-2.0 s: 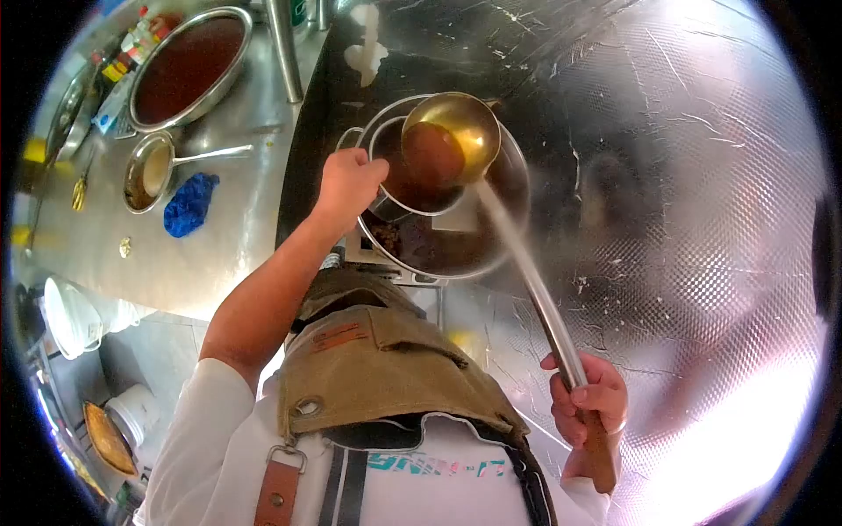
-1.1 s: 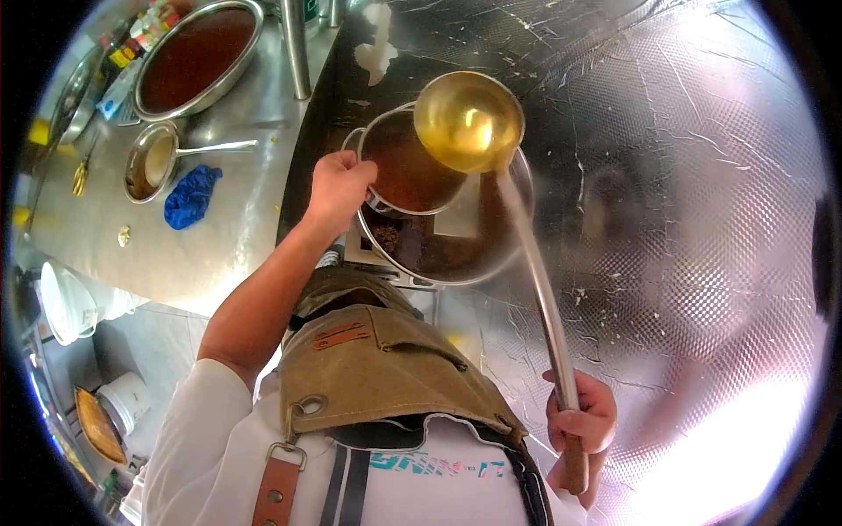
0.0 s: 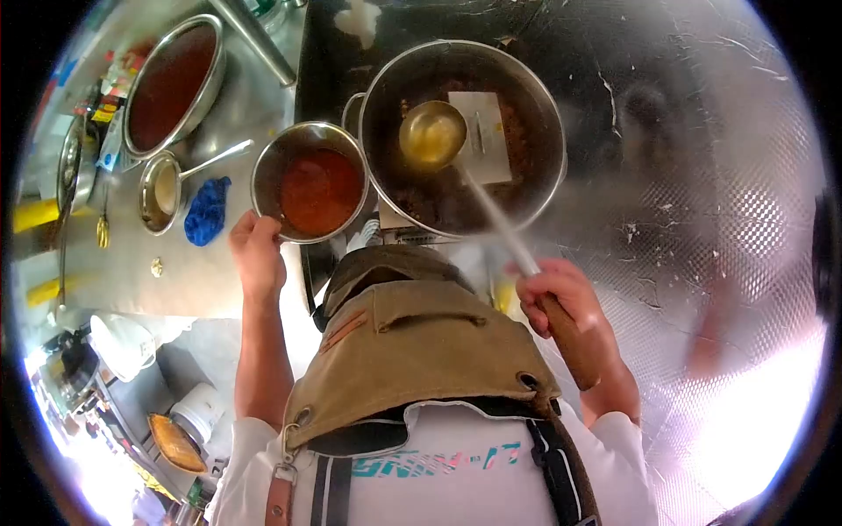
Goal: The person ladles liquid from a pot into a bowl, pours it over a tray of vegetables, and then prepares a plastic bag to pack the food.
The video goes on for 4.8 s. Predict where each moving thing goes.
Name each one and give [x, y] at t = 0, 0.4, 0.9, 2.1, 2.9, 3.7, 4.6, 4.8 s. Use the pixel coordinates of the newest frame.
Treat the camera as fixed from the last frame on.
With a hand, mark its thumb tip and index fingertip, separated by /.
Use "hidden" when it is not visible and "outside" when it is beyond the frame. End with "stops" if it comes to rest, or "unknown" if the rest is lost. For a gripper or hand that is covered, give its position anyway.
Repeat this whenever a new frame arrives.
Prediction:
long steel ladle with wooden handle: [487, 204] [480, 203] [473, 202] [470, 204] [516, 199] [555, 213] [571, 194] [551, 207]
small deep steel bowl of red broth: [311, 183] [305, 192] [306, 192] [308, 195] [342, 181] [439, 127] [405, 140] [376, 152]
left hand: [273, 220]/[271, 227] [270, 228]/[267, 236] [270, 230]/[267, 237] [275, 232]/[271, 241] [302, 203]/[298, 220] [406, 127]/[396, 139] [365, 156]/[358, 168] [331, 175]/[329, 183]
right hand: [532, 284]/[515, 270] [515, 272]/[502, 263] [505, 268]/[489, 261] [511, 258]/[492, 257] [623, 322]/[575, 303] [600, 395]/[588, 348] [647, 342]/[606, 310] [609, 303]/[571, 279]

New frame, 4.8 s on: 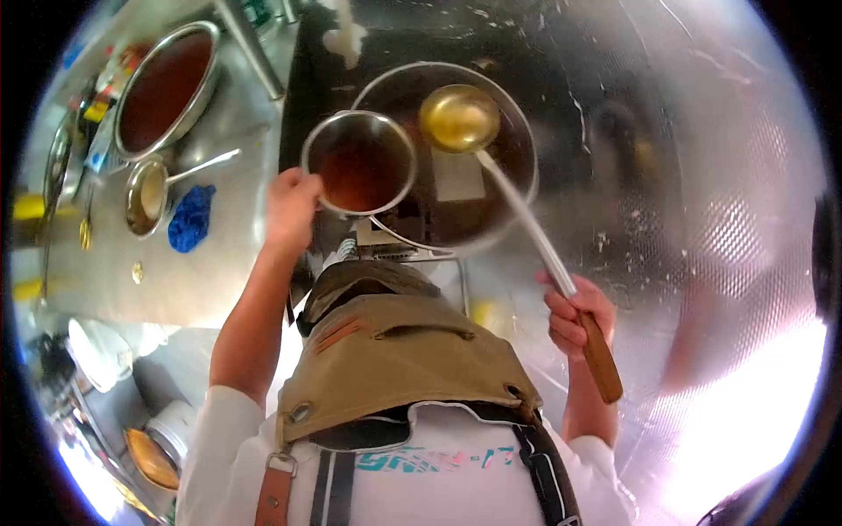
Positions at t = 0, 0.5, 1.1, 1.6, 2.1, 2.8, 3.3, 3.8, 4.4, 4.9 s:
long steel ladle with wooden handle: [521, 210] [469, 219] [451, 219] [448, 217] [449, 217] [520, 192] [526, 206] [524, 196] [557, 175] [483, 211]
small deep steel bowl of red broth: [359, 163] [299, 189] [294, 195] [294, 193] [299, 194] [368, 157] [415, 144] [407, 139] [398, 136] [328, 169]
left hand: [317, 183]/[315, 190] [261, 224]/[256, 229] [257, 229]/[253, 235] [257, 227]/[254, 233] [261, 227]/[259, 235] [334, 170]/[330, 182] [380, 143]/[370, 153] [361, 149]/[355, 154] [353, 153]/[347, 161] [280, 196]/[277, 205]
right hand: [580, 295]/[543, 277] [497, 286]/[482, 273] [474, 280]/[463, 270] [474, 275]/[462, 265] [505, 264]/[473, 264] [634, 347]/[580, 320] [589, 393]/[570, 343] [584, 399]/[576, 358] [640, 339]/[599, 311] [533, 292]/[506, 278]

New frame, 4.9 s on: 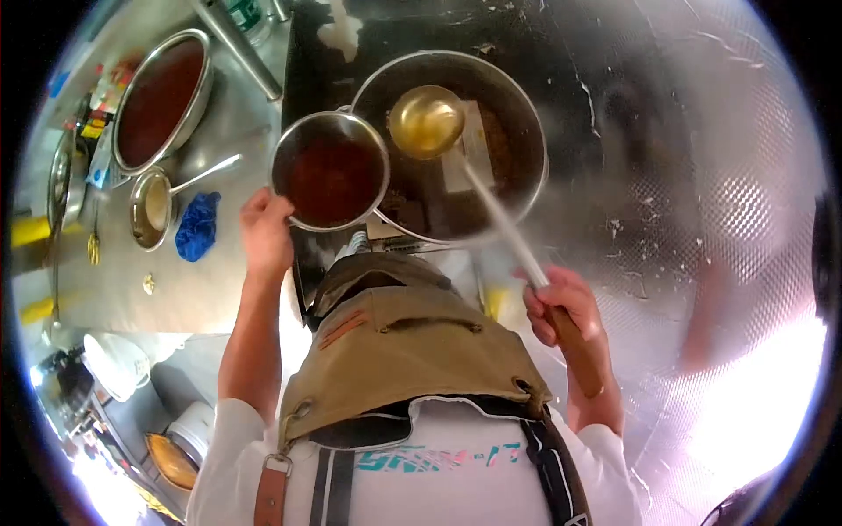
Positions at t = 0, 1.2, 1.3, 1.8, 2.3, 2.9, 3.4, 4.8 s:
long steel ladle with wooden handle: [493, 208] [460, 217] [458, 218] [477, 223] [528, 211] [538, 213] [547, 196] [472, 209]
small deep steel bowl of red broth: [330, 171] [300, 198] [301, 199] [309, 196] [360, 170] [411, 145] [413, 135] [309, 180]
left hand: [284, 202]/[281, 212] [263, 236]/[258, 240] [264, 237]/[259, 241] [273, 231]/[267, 242] [323, 189]/[316, 202] [374, 152]/[367, 158] [368, 148]/[362, 153] [271, 214]/[269, 219]

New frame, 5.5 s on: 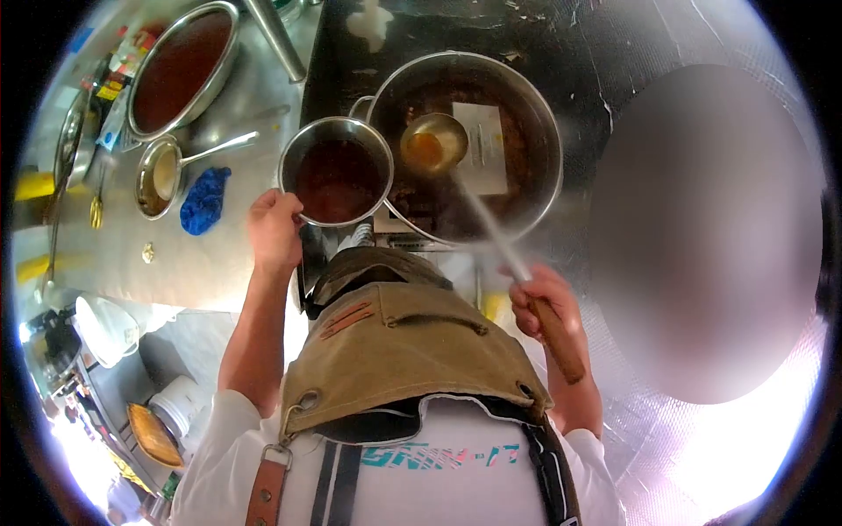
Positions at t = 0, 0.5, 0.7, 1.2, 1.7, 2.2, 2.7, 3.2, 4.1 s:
long steel ladle with wooden handle: [484, 217] [545, 216] [553, 224] [548, 251] [544, 260] [398, 284] [194, 310] [132, 264] [116, 220]
small deep steel bowl of red broth: [335, 171] [389, 159] [419, 151] [439, 148] [430, 153] [301, 186] [171, 262] [116, 244] [119, 193]
left hand: [296, 198]/[288, 210] [347, 174]/[341, 184] [381, 158]/[373, 168] [403, 159]/[399, 167] [388, 172]/[386, 182] [263, 233]/[264, 239] [146, 303]/[151, 305] [103, 273]/[102, 280] [106, 225]/[106, 221]
right hand: [528, 288]/[508, 274] [616, 372]/[577, 335] [605, 393]/[580, 346] [582, 410]/[579, 369] [593, 391]/[587, 358] [516, 384]/[503, 344] [306, 402]/[297, 369] [196, 331]/[184, 302] [155, 271]/[146, 251]

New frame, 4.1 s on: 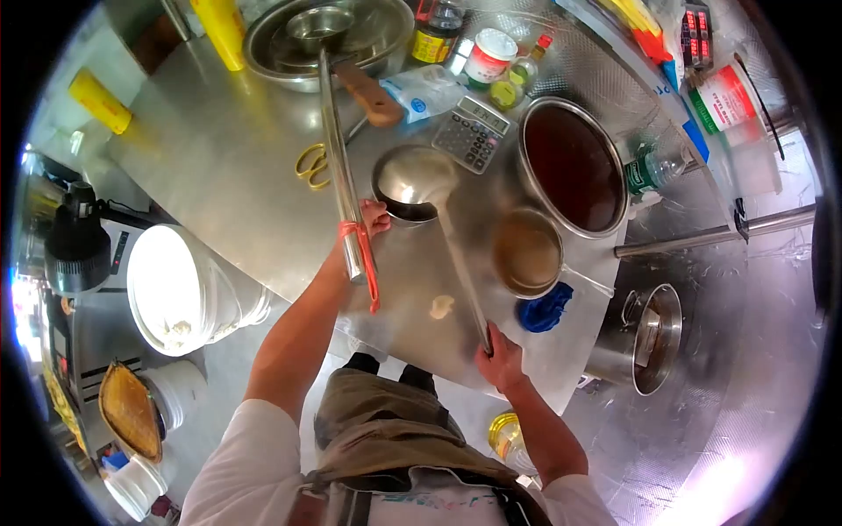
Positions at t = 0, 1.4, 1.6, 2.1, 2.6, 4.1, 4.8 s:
left hand: [387, 221]/[386, 215] [333, 465]/[345, 470] [330, 477]/[324, 471] [233, 503]/[244, 500] outside [249, 412]/[244, 412] [390, 250]/[393, 254]
right hand: [483, 346]/[491, 322] [435, 431]/[432, 426] [369, 471]/[385, 461] [281, 469]/[280, 450] [151, 487]/[149, 478] [457, 362]/[476, 354] [484, 308]/[497, 311]

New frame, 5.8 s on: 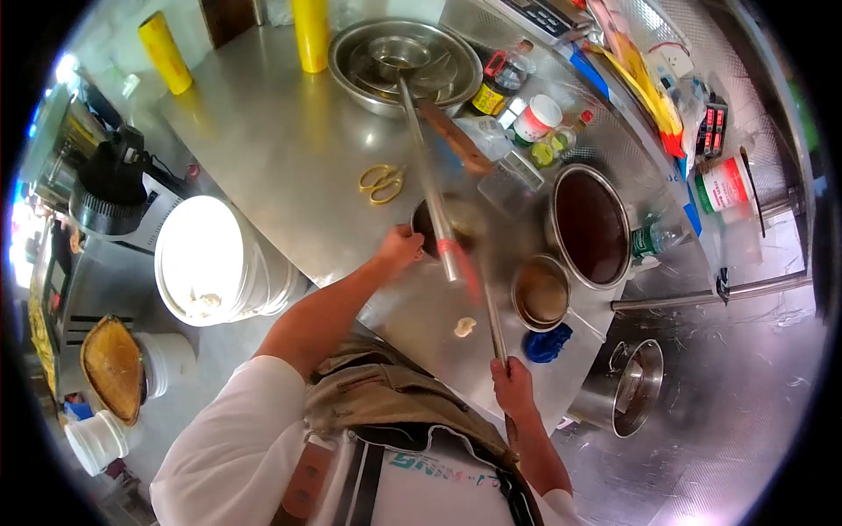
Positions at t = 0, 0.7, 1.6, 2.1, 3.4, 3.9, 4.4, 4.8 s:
long steel ladle with wooden handle: [489, 300] [347, 254] [333, 53] [425, 56] hidden hidden hidden hidden
small deep steel bowl of red broth: [441, 227] [332, 204] [305, 125] [283, 116] [139, 393] outside hidden hidden
left hand: [421, 236]/[422, 242] [310, 219]/[309, 225] [287, 141]/[286, 148] [260, 152]/[261, 153] [153, 414]/[157, 407] [168, 524]/[172, 523] outside unknown
right hand: [495, 363]/[499, 374] [395, 343]/[401, 358] [383, 63]/[361, 70] [426, 78]/[433, 85] [153, 311]/[155, 286] [185, 439]/[188, 436] [107, 461]/[107, 459] [155, 473]/[157, 467]

